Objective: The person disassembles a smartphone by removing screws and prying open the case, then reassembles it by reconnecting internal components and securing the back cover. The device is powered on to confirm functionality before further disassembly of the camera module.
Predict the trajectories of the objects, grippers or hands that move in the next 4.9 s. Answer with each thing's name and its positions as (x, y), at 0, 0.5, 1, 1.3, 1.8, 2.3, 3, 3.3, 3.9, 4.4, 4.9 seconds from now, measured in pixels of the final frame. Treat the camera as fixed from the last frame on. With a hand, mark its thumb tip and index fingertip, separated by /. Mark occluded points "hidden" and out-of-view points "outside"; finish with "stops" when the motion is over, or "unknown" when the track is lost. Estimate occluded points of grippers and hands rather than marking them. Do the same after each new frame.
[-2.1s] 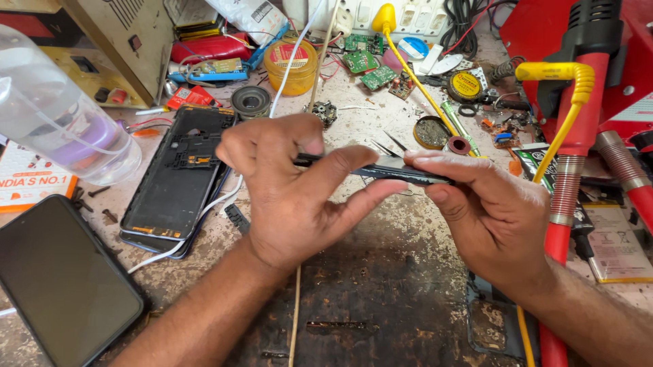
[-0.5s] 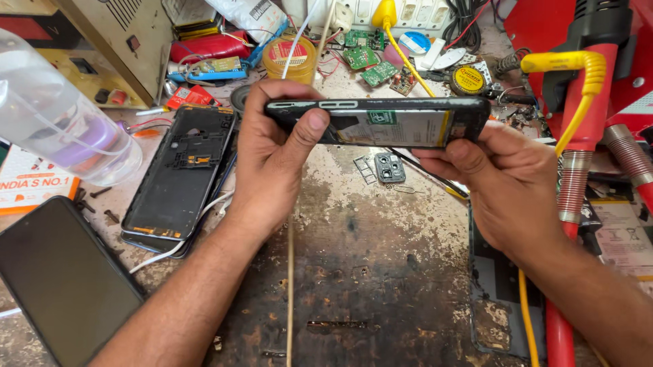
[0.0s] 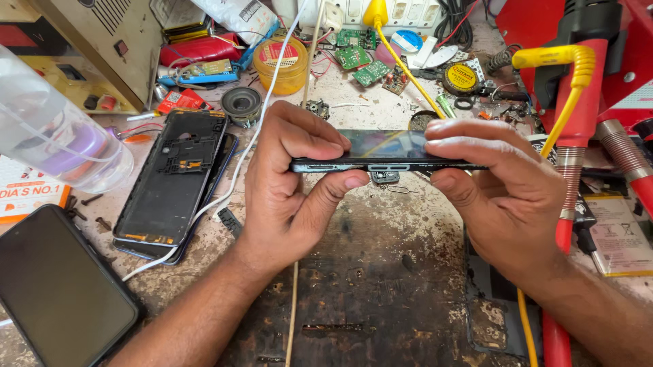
smartphone with exposed battery: (388, 153) (394, 151) (395, 161) (394, 159) (397, 150) (398, 149) (405, 166) (409, 182) (384, 181) (395, 184) (389, 178)
left hand: (360, 176)/(324, 157) (361, 175)/(330, 152) (372, 186)/(349, 169) (369, 188)/(344, 165) (336, 167)/(341, 150) (338, 162)/(354, 113) (325, 151)/(352, 78) (342, 192)/(345, 79) (343, 156)/(347, 143) (356, 170)/(344, 111) (353, 172)/(355, 150)
right hand: (437, 178)/(440, 147) (436, 168)/(442, 150) (429, 192)/(436, 162) (428, 188)/(436, 156) (439, 173)/(445, 150) (459, 161)/(460, 143) (466, 141)/(468, 129) (441, 147)/(425, 147) (447, 189)/(403, 210) (452, 166)/(406, 202) (426, 182)/(411, 173)

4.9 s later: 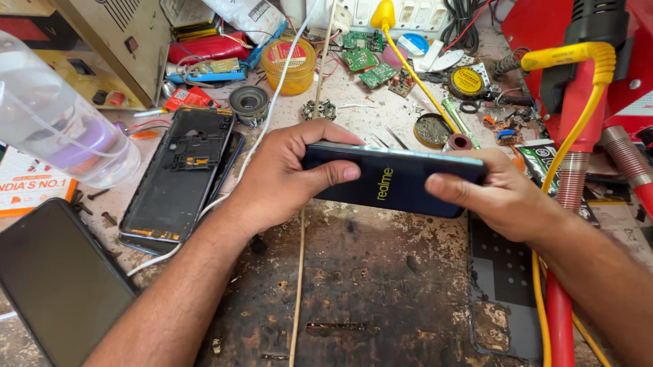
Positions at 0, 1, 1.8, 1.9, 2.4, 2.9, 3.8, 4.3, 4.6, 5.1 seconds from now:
smartphone with exposed battery: (393, 179) (393, 185) (381, 193) (379, 196) (381, 172) (395, 117) (356, 149) (377, 204) (391, 236) (351, 254)
beige cord: (302, 224) (302, 224) (302, 224) (302, 224) (302, 224) (302, 224) (302, 224) (302, 224) (233, 141) (253, 278)
left hand: (357, 173)/(360, 151) (356, 178)/(357, 158) (311, 114)/(354, 126) (344, 160)/(356, 129) (329, 146)/(334, 105) (327, 121)/(335, 104) (341, 145)/(338, 108) (376, 194)/(389, 140) (297, 144)/(302, 152) (358, 209)/(336, 178)
right hand: (430, 185)/(414, 175) (420, 195)/(420, 154) (419, 186)/(408, 168) (421, 186)/(407, 171) (441, 164)/(412, 153) (449, 152)/(438, 139) (424, 205)/(398, 165) (408, 213)/(413, 122) (412, 215)/(405, 145) (373, 244)/(374, 176)

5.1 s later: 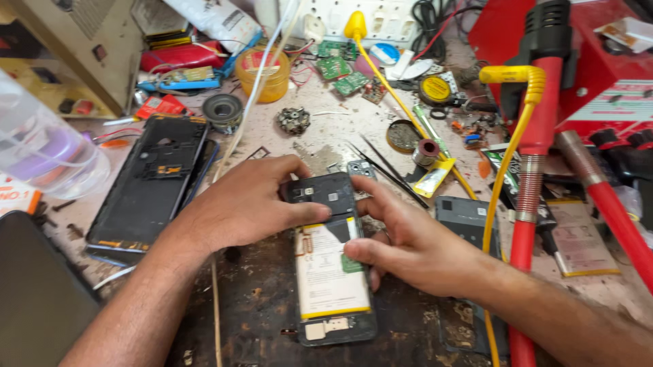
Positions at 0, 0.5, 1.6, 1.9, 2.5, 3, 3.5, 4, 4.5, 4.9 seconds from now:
smartphone with exposed battery: (330, 259) (313, 268) (326, 278) stops
green precision screwdriver: (431, 131) (431, 131) (462, 101) (374, 164) (382, 157) (403, 150) (419, 146) (444, 143) (428, 155) (395, 157)
square camera lens cover: (360, 170) (360, 170) (360, 170) (364, 176) (366, 170) (388, 164) (400, 153) (391, 150) stops
SIM card tray: (336, 168) (336, 168) (336, 168) (339, 175) (323, 176) stops
left hand: (335, 213)/(314, 184) (310, 222)/(287, 189) (318, 179)/(316, 170) (323, 170)/(334, 154) (303, 165)/(296, 156) (307, 159)/(297, 149) (316, 150)/(304, 157) (356, 204)/(349, 192) (371, 214)/(366, 201) (362, 199)/(357, 189)
right hand: (351, 247)/(351, 181) (448, 130)/(444, 112) (464, 119)/(460, 112) (374, 190)/(364, 153) (375, 180)/(375, 150) (392, 174)/(405, 147) (404, 154)/(419, 127) (419, 167)/(423, 140) (398, 178)/(463, 93) (380, 179)/(414, 121)

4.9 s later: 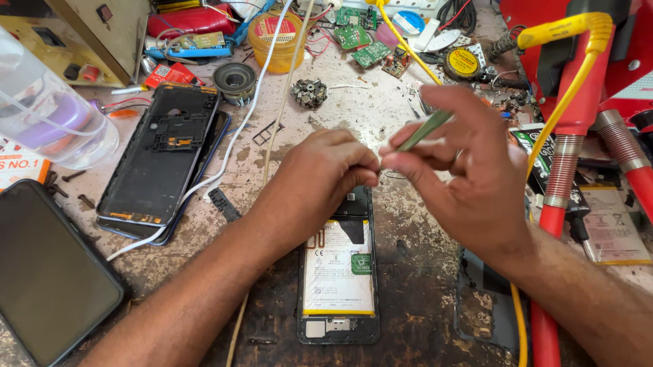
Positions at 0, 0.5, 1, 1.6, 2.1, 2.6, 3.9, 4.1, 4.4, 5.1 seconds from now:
smartphone with exposed battery: (339, 258) (339, 258) (339, 258) (339, 258) (339, 258) (339, 258) (339, 259) (338, 258) (338, 260) (318, 252)
green precision screwdriver: (418, 135) (457, 122) (414, 133) (418, 129) (414, 131) (412, 132) (407, 149) (410, 151) (404, 154) (425, 115)
tiny screw: (387, 171) (379, 156) (368, 178) (370, 175) (368, 179) (366, 177) (371, 182) (370, 183) (370, 184) hidden
left hand: (378, 180)/(372, 169) (374, 164)/(370, 156) (359, 177)/(371, 171) (359, 169)/(370, 158) (353, 180)/(365, 172) (354, 180)/(366, 173) (339, 200)/(322, 174) (337, 201)/(322, 175) (336, 202)/(321, 176) (304, 186)/(299, 176)
right hand: (398, 159)/(441, 95) (417, 141)/(490, 86) (389, 153)/(434, 80) (394, 149)/(440, 77) (390, 153)/(431, 81) (390, 149)/(426, 85) (382, 169)/(386, 95) (388, 168)/(389, 100) (393, 173)/(398, 95) (406, 135)/(403, 100)

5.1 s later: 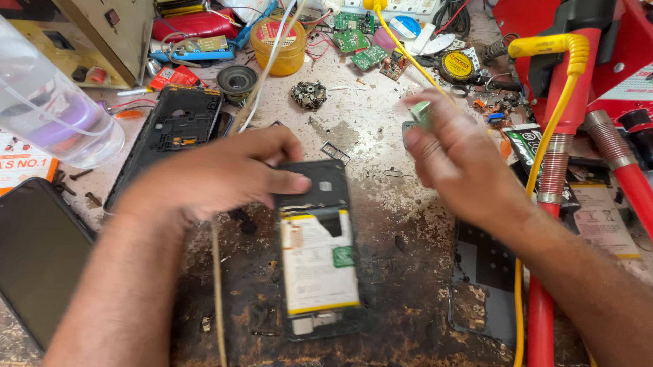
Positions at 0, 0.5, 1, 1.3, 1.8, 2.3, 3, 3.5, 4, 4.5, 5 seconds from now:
smartphone with exposed battery: (318, 249) (272, 226) (212, 204) (234, 207) (317, 234) (328, 240) (328, 213) (340, 232) (328, 244) stops
green precision screwdriver: (421, 116) (394, 169) (347, 252) (323, 272) (373, 224) (415, 161) (408, 171) (414, 166) (406, 177) (396, 193) (435, 147)
left hand: (304, 185)/(299, 175) (278, 165)/(285, 151) (237, 93)/(228, 112) (243, 79)/(239, 103) (334, 142)/(317, 155) (357, 194)/(319, 150) (344, 247)/(325, 152) (355, 281)/(375, 149) (321, 183)/(322, 170) (345, 199)/(348, 192) (377, 177)/(374, 161)
right hand: (404, 136)/(400, 102) (378, 173)/(374, 165) (363, 250)/(329, 235) (339, 274)/(308, 259) (371, 233)/(366, 210) (417, 167)/(391, 152) (389, 182)/(395, 165) (401, 177)/(399, 158) (385, 188)/(389, 170) (399, 197)/(385, 179) (394, 168)/(387, 169)

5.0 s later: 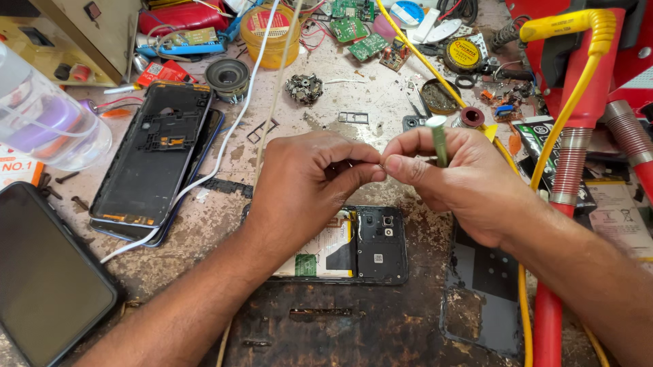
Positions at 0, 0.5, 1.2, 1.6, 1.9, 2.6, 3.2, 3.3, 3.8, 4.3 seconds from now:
green precision screwdriver: (440, 143) (417, 175) (452, 123) (471, 122) (470, 123) (415, 154) (394, 175) (391, 180) (393, 181) (384, 179)
tiny screw: (383, 166) (370, 177) (379, 181) (384, 183) (385, 183) (366, 206) hidden hidden hidden (359, 208)
left hand: (377, 175)/(375, 159) (361, 179)/(359, 176) (375, 204)/(373, 202) (376, 187)/(383, 184) (372, 188)/(384, 183) (356, 210)/(366, 202) (332, 206)/(357, 204) (335, 206)/(356, 203) (351, 196)/(357, 165) (356, 210)/(357, 157)
right hand: (396, 165)/(389, 166) (379, 180)/(375, 168) (460, 120)/(466, 103) (448, 128)/(531, 40) (451, 127)/(525, 48) (388, 185)/(432, 94) (371, 204)/(398, 132) (371, 204)/(390, 138) (378, 200)/(384, 146) (375, 204)/(357, 127)

